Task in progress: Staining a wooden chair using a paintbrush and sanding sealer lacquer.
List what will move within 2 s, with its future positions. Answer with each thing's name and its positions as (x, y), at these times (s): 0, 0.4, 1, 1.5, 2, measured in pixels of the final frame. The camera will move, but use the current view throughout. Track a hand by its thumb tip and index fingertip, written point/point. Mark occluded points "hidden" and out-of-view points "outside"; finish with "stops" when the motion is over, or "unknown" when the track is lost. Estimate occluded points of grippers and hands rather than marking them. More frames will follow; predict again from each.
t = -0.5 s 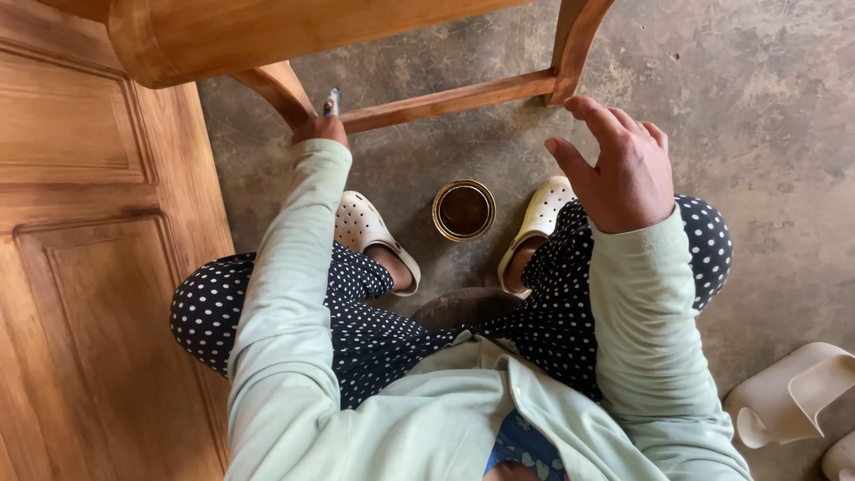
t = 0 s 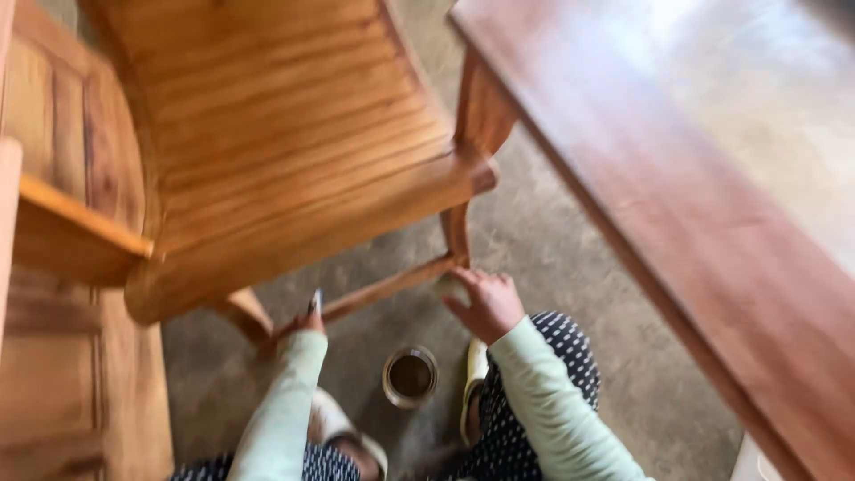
blue-handled paintbrush: (315, 305) (336, 320) (387, 298) (404, 262) (434, 233)
left hand: (317, 296)/(311, 310) (329, 333)/(328, 320) (380, 339)/(372, 316) (405, 290)/(398, 282) (431, 253)/(423, 243)
right hand: (444, 302)/(450, 271) (432, 307)/(435, 283) (507, 342)/(505, 319) (495, 338)/(495, 318) (498, 329)/(497, 314)

